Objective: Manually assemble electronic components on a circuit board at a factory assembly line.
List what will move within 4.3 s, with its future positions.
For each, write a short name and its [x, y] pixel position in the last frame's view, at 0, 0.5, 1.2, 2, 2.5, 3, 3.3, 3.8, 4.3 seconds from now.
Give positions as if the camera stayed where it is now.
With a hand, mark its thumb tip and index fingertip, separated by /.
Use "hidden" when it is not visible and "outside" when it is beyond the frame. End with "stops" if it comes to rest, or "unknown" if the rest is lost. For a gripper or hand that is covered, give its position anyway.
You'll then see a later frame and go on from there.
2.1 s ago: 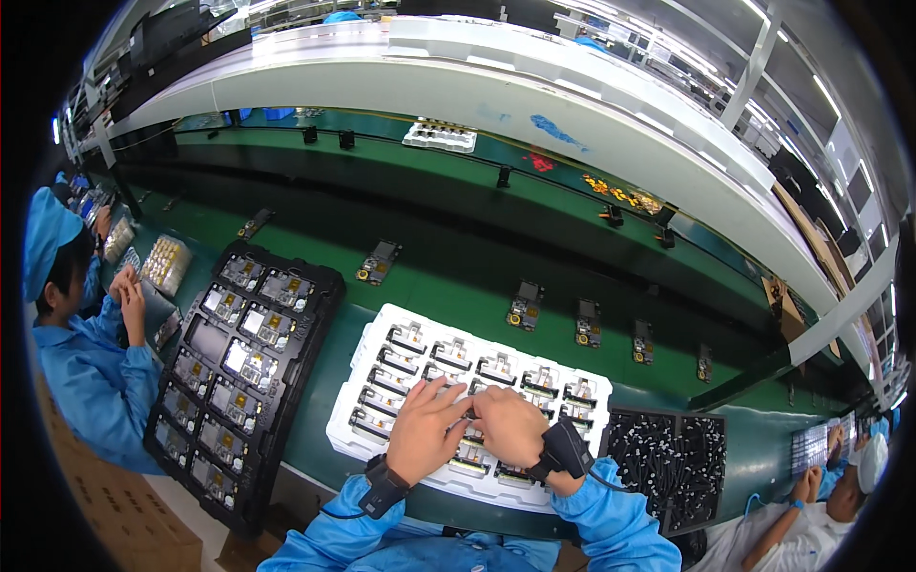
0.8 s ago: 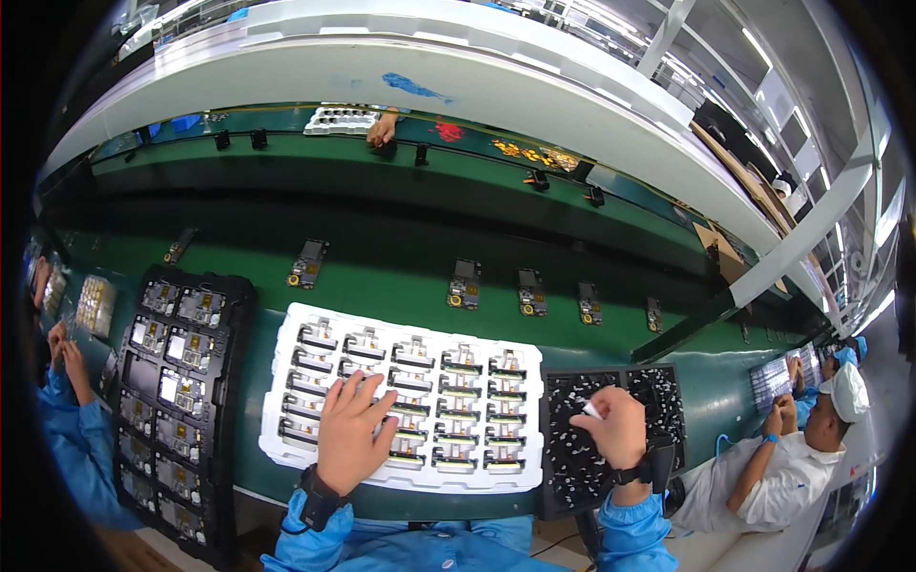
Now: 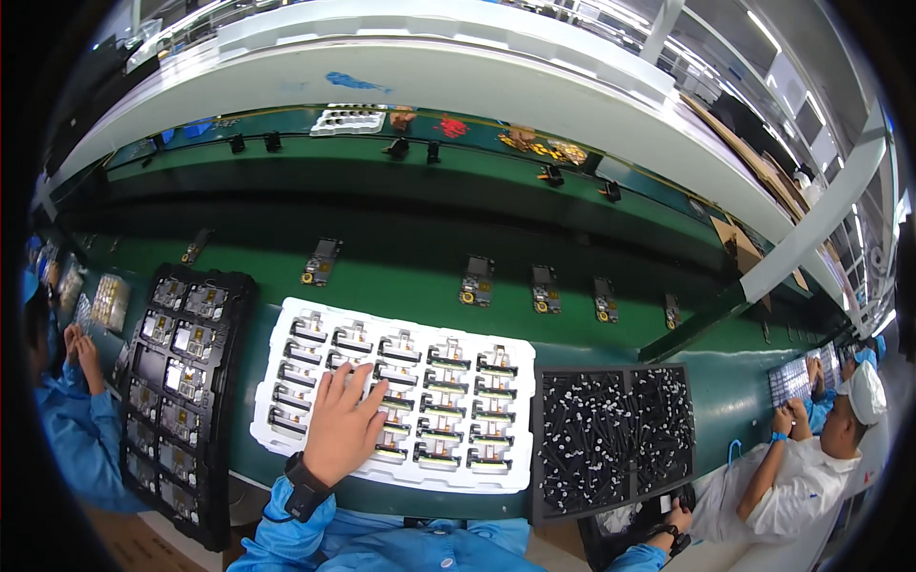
left hand: [381, 416]/[383, 386] [387, 389]/[393, 363] [392, 396]/[396, 364] [383, 388]/[392, 366] [390, 382]/[396, 360] [390, 384]/[394, 366] [392, 385]/[395, 361] stops
right hand: [685, 498]/[691, 506] [442, 399]/[446, 375] [405, 390]/[402, 376] [401, 392]/[399, 372] [420, 370]/[419, 365] [413, 393]/[415, 387] [410, 382]/[413, 377] [412, 387]/[411, 377] [413, 374]/[416, 368]

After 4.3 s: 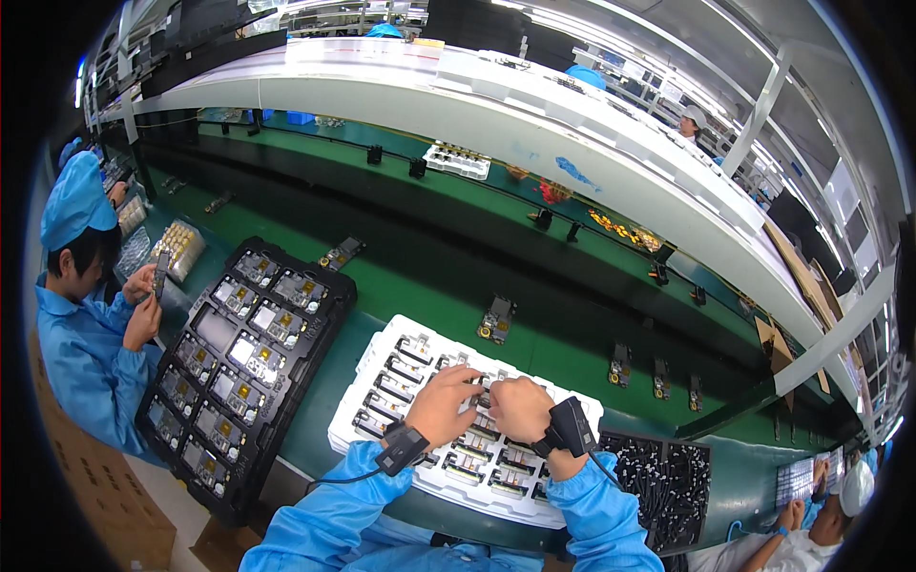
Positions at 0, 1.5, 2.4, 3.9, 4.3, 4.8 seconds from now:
left hand: [471, 410]/[480, 390] [482, 419]/[484, 409] [474, 396]/[484, 383] stops
right hand: [494, 410]/[497, 406] [645, 487]/[671, 486] outside [495, 394]/[498, 391] [491, 399]/[494, 390] [521, 415]/[530, 403]

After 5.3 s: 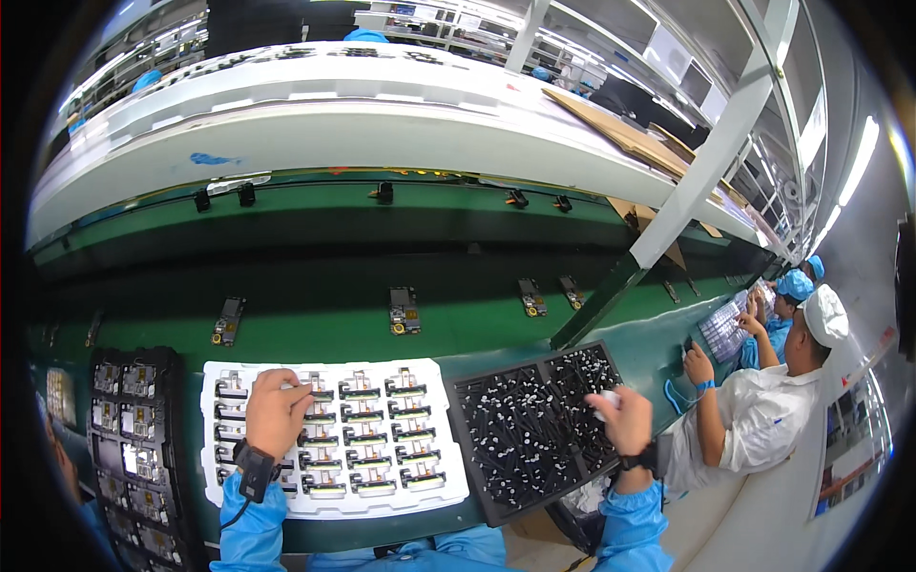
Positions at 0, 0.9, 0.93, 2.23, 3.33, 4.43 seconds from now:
left hand: [311, 403]/[309, 391] [271, 420]/[252, 378] [273, 419]/[253, 374] [276, 403]/[275, 383] [276, 396]/[277, 378] [268, 403]/[269, 394]
right hand: [592, 401]/[611, 410] [314, 417]/[308, 397] [298, 406]/[294, 390] [295, 401]/[289, 388] [288, 394]/[291, 382] [509, 403]/[529, 387]

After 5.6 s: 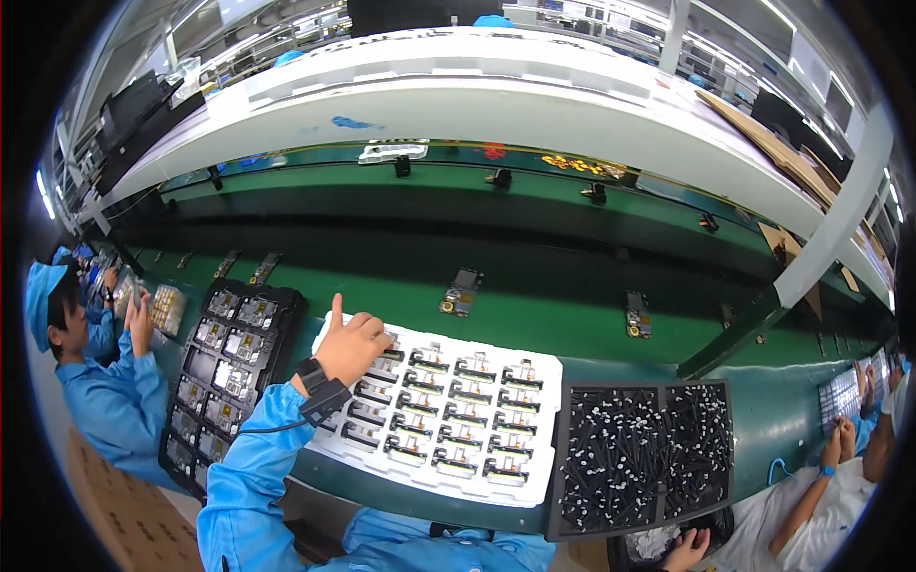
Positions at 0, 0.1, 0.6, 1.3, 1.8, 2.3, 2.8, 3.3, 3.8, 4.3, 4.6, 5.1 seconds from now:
small white backing film: hidden hidden hidden hidden hidden hidden hidden hidden hidden [618, 448] [618, 448] [646, 457]
left hand: [377, 348]/[382, 345] [382, 346]/[387, 344] [396, 356]/[414, 347] [395, 370]/[401, 365] [363, 428]/[374, 417] [363, 421]/[379, 417] [369, 413]/[376, 411] [361, 419]/[381, 416] [361, 418]/[384, 415] [348, 416]/[365, 417] [343, 412]/[360, 415] [333, 406]/[351, 409]
right hand: [692, 529]/[703, 530] [703, 523]/[714, 520] [513, 492]/[518, 478] [463, 494]/[462, 487] [393, 464]/[393, 443] [383, 443]/[383, 435] [391, 443]/[388, 429] [383, 442]/[380, 429] [373, 446]/[378, 441] [654, 448]/[662, 444] [666, 447]/[680, 443] [651, 474]/[656, 471]

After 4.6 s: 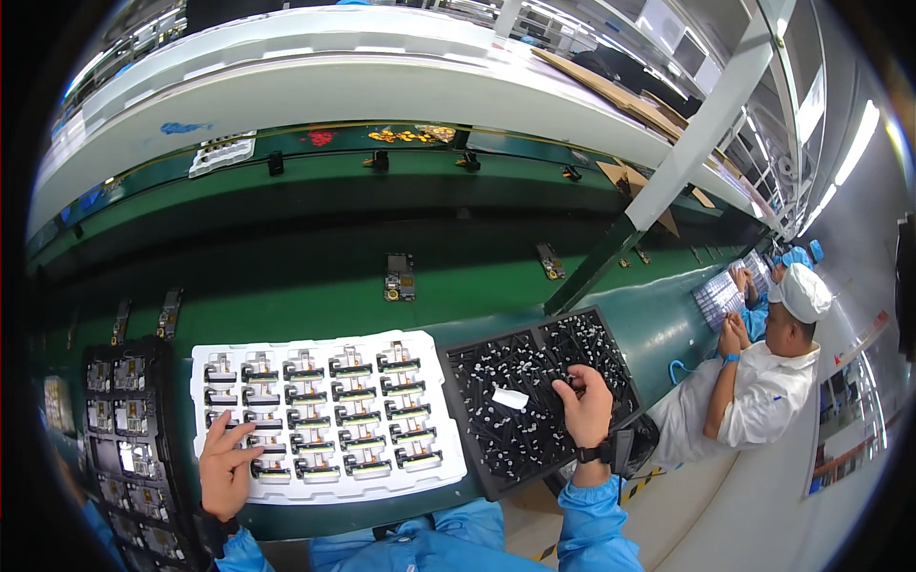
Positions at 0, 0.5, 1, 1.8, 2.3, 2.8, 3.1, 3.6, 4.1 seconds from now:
small white backing film: [510, 398] [541, 397] hidden hidden hidden hidden hidden hidden hidden
left hand: [242, 459]/[258, 455] [231, 457]/[248, 453] [242, 465]/[245, 452] [276, 460]/[272, 441] [279, 461]/[275, 435] [279, 460]/[277, 434] [279, 461]/[275, 435] stops
right hand: [556, 382]/[568, 375] [553, 410]/[556, 406] [608, 462]/[613, 457] [293, 458]/[294, 450] [292, 456]/[288, 438] [289, 457]/[282, 444] [283, 455]/[276, 442] stops

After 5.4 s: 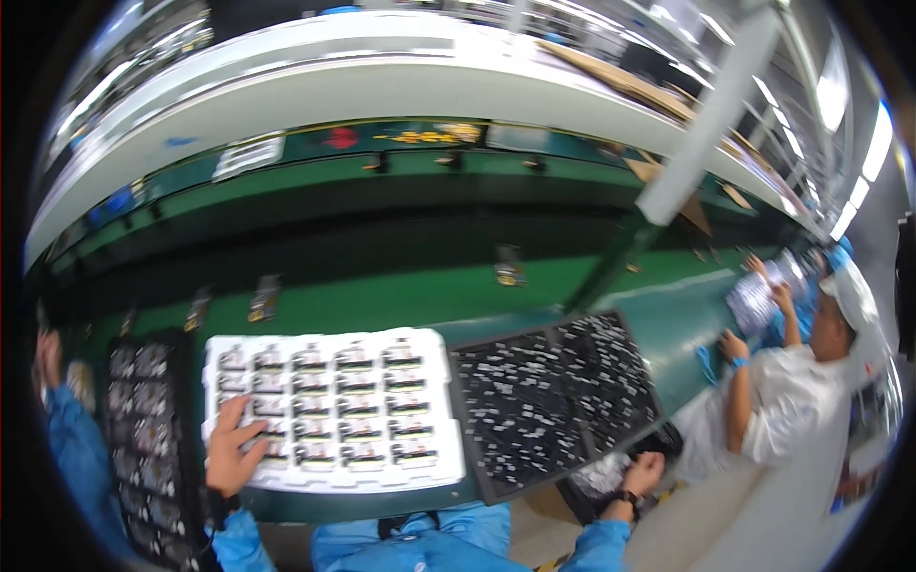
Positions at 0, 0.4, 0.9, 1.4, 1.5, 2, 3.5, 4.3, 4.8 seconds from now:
left hand: [258, 452]/[258, 433] [274, 447]/[271, 429] [285, 441]/[275, 407] [287, 442]/[278, 405] [286, 441]/[277, 404] [278, 432]/[275, 400] [253, 435]/[251, 414] [276, 419]/[268, 393] [280, 420]/[246, 370]
right hand: [643, 450]/[644, 449] [331, 461]/[323, 443] [289, 425]/[287, 414] [291, 426]/[286, 409] [293, 429]/[286, 409] [288, 425]/[285, 406] [649, 402]/[640, 416] [403, 476]/[391, 473] [291, 398]/[290, 389]

